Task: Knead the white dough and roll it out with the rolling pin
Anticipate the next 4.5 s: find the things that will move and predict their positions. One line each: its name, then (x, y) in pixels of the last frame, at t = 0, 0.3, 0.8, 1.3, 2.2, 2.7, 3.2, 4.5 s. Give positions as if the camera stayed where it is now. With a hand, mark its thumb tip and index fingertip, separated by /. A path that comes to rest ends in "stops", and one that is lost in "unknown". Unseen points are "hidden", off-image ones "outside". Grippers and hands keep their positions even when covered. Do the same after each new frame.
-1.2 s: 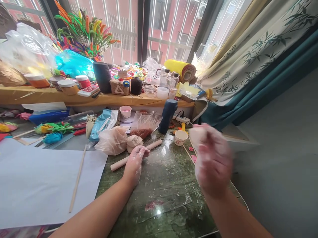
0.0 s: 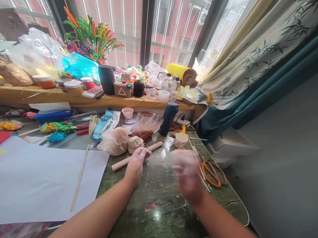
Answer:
small white dough piece: (178, 157) (153, 166) (152, 166) (161, 159) (158, 165) (172, 155) (190, 156) (201, 148)
right hand: (166, 177)/(163, 164) (155, 170)/(156, 158) (151, 173)/(151, 160) (159, 163)/(157, 154) (157, 172)/(156, 162) (175, 151)/(170, 152) (178, 169)/(178, 157) (192, 155)/(190, 147)

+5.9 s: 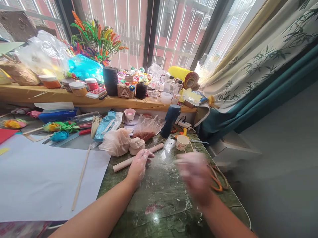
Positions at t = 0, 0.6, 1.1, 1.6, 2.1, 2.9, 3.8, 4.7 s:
small white dough piece: hidden (157, 161) (175, 159) (153, 160) (161, 163) (156, 168) (155, 168) (161, 165)

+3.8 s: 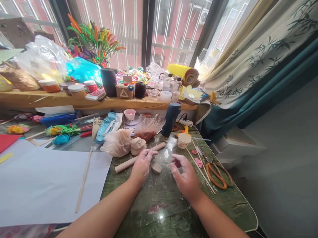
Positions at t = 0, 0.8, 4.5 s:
small white dough piece: (157, 169) (163, 165) (164, 170)
left hand: (152, 153)/(154, 155) (153, 154)/(156, 158) (163, 168)/(164, 166)

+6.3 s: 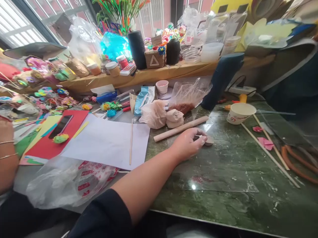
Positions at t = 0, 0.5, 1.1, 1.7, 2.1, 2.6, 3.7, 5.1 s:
small white dough piece: (209, 140) (209, 140) (220, 134) hidden (209, 138) (228, 132) (198, 134) (200, 128)
left hand: (207, 136)/(208, 136) (197, 123)/(200, 126) (200, 123)/(200, 125) (192, 118)/(194, 121) (192, 119)/(195, 122) (195, 119)/(197, 123) (195, 119)/(195, 124) (199, 121)/(197, 124)

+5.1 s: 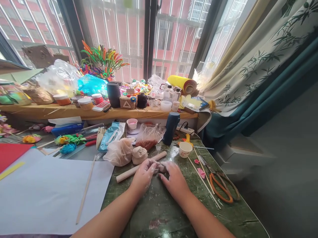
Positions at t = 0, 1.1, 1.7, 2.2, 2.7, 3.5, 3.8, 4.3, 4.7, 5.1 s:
small white dough piece: (161, 169) (165, 181) (159, 184) (164, 176) hidden hidden (150, 178) (150, 173) (146, 171) (147, 170)
left hand: (157, 163)/(157, 165) (157, 165)/(158, 165) (156, 163)/(158, 166) (156, 164)/(158, 166) (156, 164)/(158, 166) (161, 175)/(161, 174) (155, 161)/(153, 169) (156, 162)/(151, 169) (148, 159)/(147, 164) (148, 160)/(147, 165)
right hand: (161, 175)/(160, 166) (164, 187)/(163, 174) (177, 182)/(173, 175) (162, 180)/(161, 174) unknown

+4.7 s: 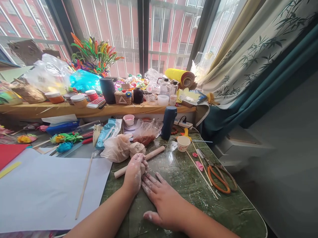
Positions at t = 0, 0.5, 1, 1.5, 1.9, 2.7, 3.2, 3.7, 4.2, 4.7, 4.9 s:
small white dough piece: (143, 166) (144, 165) (160, 190) (164, 179) (165, 181) (159, 181) stops
wooden rolling pin: (140, 161) (140, 161) (140, 161) (141, 161) (140, 161) (161, 172) (159, 176) (159, 176) (158, 171) (157, 182) (157, 180)
left hand: (145, 154)/(144, 159) (145, 155)/(145, 160) (163, 173)/(162, 174) (135, 166)/(131, 171) (135, 170)/(136, 166) (149, 181)/(151, 174) (148, 182)/(149, 179) (149, 176)/(145, 183) (147, 173)/(144, 174) (147, 179)/(149, 176) (147, 172)/(148, 167)
right hand: (147, 213)/(143, 179) (156, 201)/(149, 189) (173, 178)/(167, 173) (163, 191)/(161, 179) (164, 192)/(163, 180) (181, 177)/(175, 167) (175, 177)/(171, 175) (173, 176)/(171, 177) (172, 175)/(171, 173) (171, 183)/(166, 182) (171, 178)/(168, 178)

